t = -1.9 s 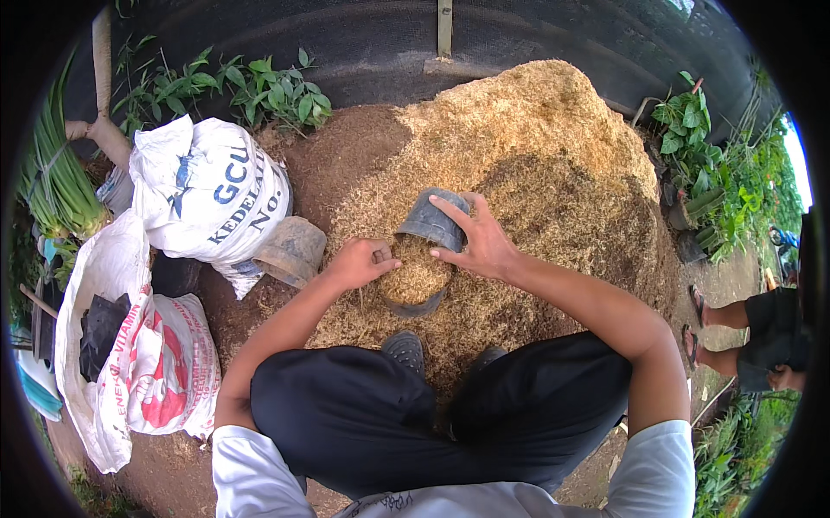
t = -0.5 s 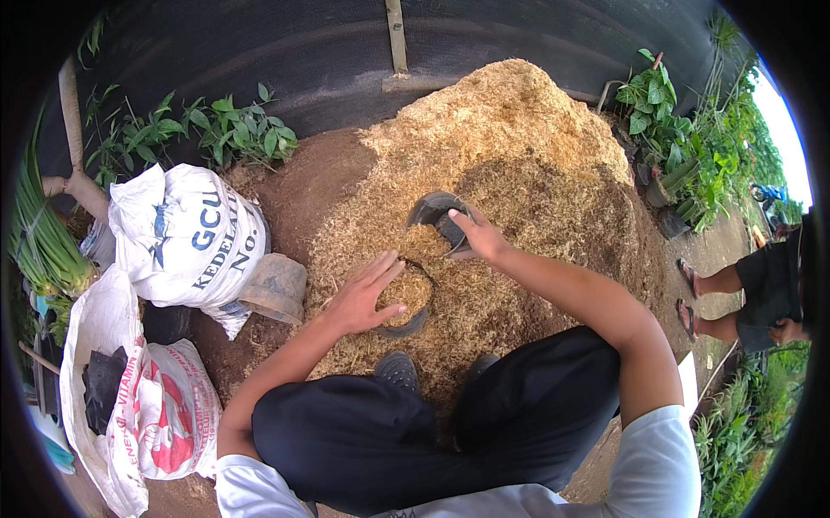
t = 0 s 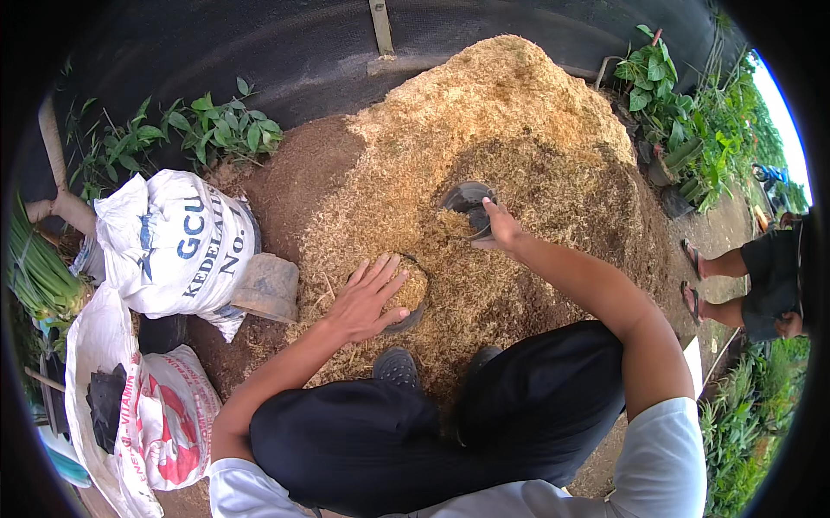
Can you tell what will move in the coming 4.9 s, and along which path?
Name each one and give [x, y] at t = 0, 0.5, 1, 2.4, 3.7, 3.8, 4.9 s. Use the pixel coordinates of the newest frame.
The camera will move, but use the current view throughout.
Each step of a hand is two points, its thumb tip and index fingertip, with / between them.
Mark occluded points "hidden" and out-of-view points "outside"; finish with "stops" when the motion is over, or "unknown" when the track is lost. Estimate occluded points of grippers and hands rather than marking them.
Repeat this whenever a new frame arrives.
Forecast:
left hand: [407, 312]/[405, 266] [421, 321]/[418, 270] [348, 296]/[330, 298] [352, 305]/[356, 315] [356, 299]/[346, 285] [352, 299]/[342, 292] [394, 307]/[370, 267]
right hand: [484, 200]/[490, 201] [491, 235]/[506, 226] [376, 302]/[368, 264] [354, 294]/[353, 257] [416, 281]/[441, 290] [416, 281]/[442, 289] [382, 279]/[382, 242]

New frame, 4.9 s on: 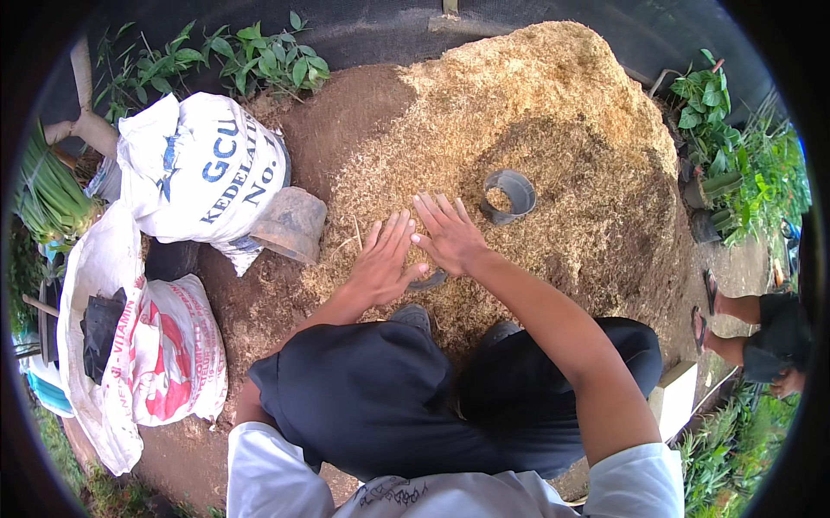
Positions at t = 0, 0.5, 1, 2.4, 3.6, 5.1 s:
left hand: [423, 263]/[405, 217] [379, 249]/[367, 262] [391, 259]/[369, 279] [377, 241]/[365, 248] [380, 240]/[371, 243] [375, 249]/[366, 255]
right hand: [415, 232]/[422, 195] [450, 232]/[470, 240] [415, 222]/[418, 190] [452, 235]/[471, 238] [452, 262]/[462, 286] [457, 262]/[466, 278]

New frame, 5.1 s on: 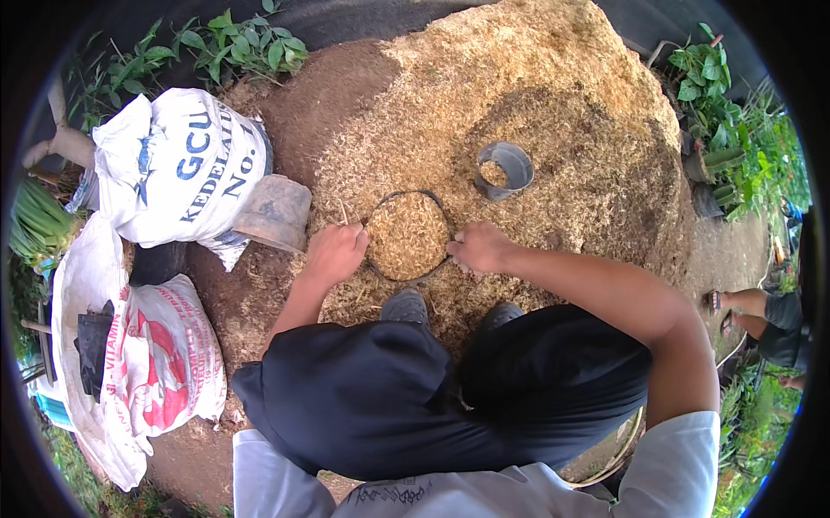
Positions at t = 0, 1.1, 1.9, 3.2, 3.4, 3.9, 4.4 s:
left hand: [363, 234]/[354, 240] [365, 252]/[359, 257] [362, 249]/[356, 255] [364, 221]/[356, 232] [360, 248]/[353, 258] [361, 229]/[346, 239] [362, 227]/[353, 242]
right hand: [452, 243]/[462, 260] [454, 239]/[463, 248] [450, 229]/[468, 239] [444, 251]/[456, 268] [452, 240]/[464, 254] stops

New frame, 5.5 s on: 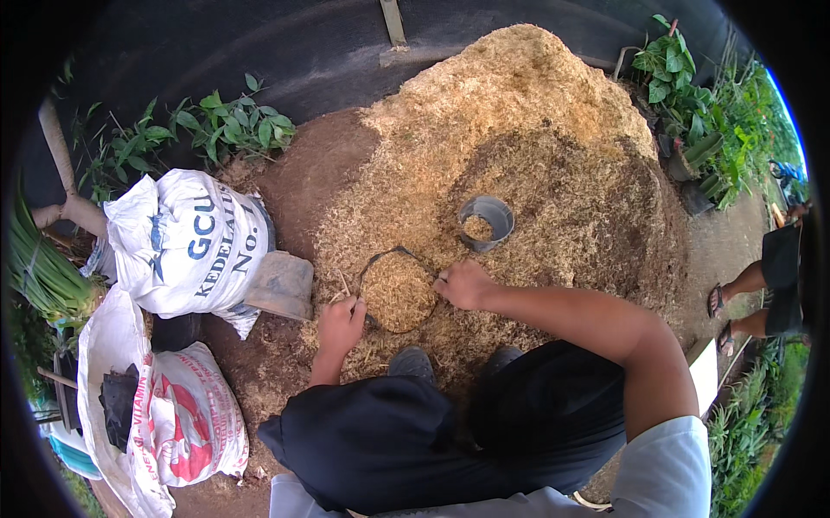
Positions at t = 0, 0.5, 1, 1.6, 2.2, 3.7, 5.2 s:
left hand: [365, 299]/[355, 309] [357, 290]/[354, 300] [358, 290]/[349, 299] [366, 277]/[351, 286] [367, 293]/[360, 308] [390, 296]/[375, 272] [419, 251]/[413, 226]
right hand: [435, 281]/[452, 289] [434, 284]/[450, 288] [435, 286]/[455, 306] [429, 285]/[451, 306] [441, 263]/[452, 281] [436, 286]/[456, 285] [494, 233]/[497, 225]

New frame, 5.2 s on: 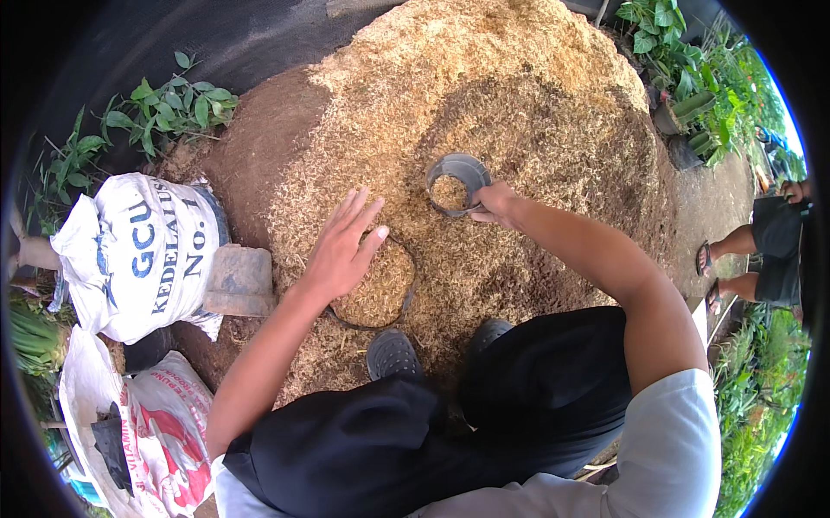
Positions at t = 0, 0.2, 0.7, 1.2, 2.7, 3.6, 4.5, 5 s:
small grey plastic pot: [458, 185] [449, 146] [401, 152] [400, 186] [378, 193] [372, 218] [352, 252] [364, 241]
left hand: [385, 228]/[376, 196] [373, 204]/[364, 184] [377, 235]/[362, 189] [387, 216]/[369, 185] [341, 230]/[348, 239] [338, 267]/[329, 251] [330, 291]/[317, 257] [343, 275]/[319, 246]
right hand: [470, 193]/[473, 183] [469, 158]/[471, 136] [422, 179]/[400, 139] [413, 202]/[413, 158] [395, 196]/[412, 156] [402, 250]/[369, 195] [385, 285]/[343, 228] [403, 269]/[358, 217]

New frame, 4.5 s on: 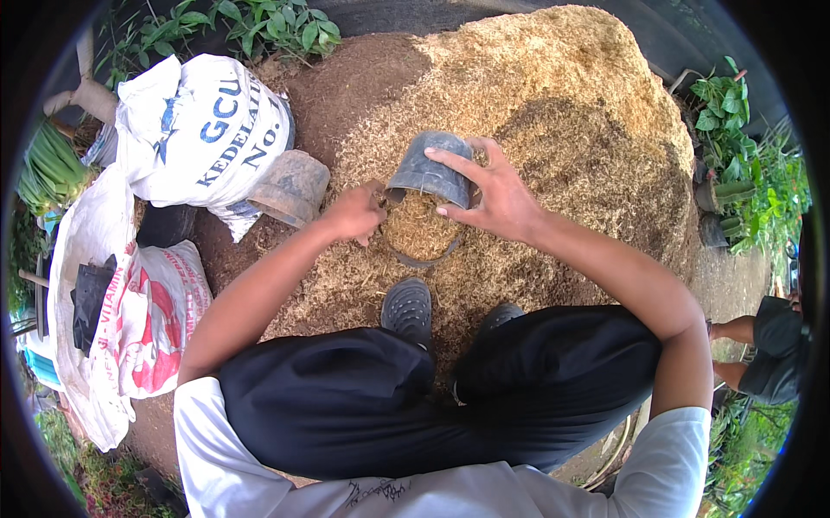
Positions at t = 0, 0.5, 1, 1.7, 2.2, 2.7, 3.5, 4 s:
small grey plastic pot: [432, 171] [447, 166] [457, 171] [470, 159] [556, 155] [538, 158] stops
left hand: [380, 217]/[376, 186] [400, 204]/[383, 176] [429, 237]/[414, 187] [434, 229]/[408, 198] [449, 229]/[456, 183] unknown
right hand: [443, 215]/[429, 153] [463, 207]/[445, 148] [472, 210]/[455, 152] [488, 160]/[496, 131] [569, 160]/[569, 162] [566, 143]/[589, 138] [445, 206]/[468, 171] [454, 229]/[472, 244]

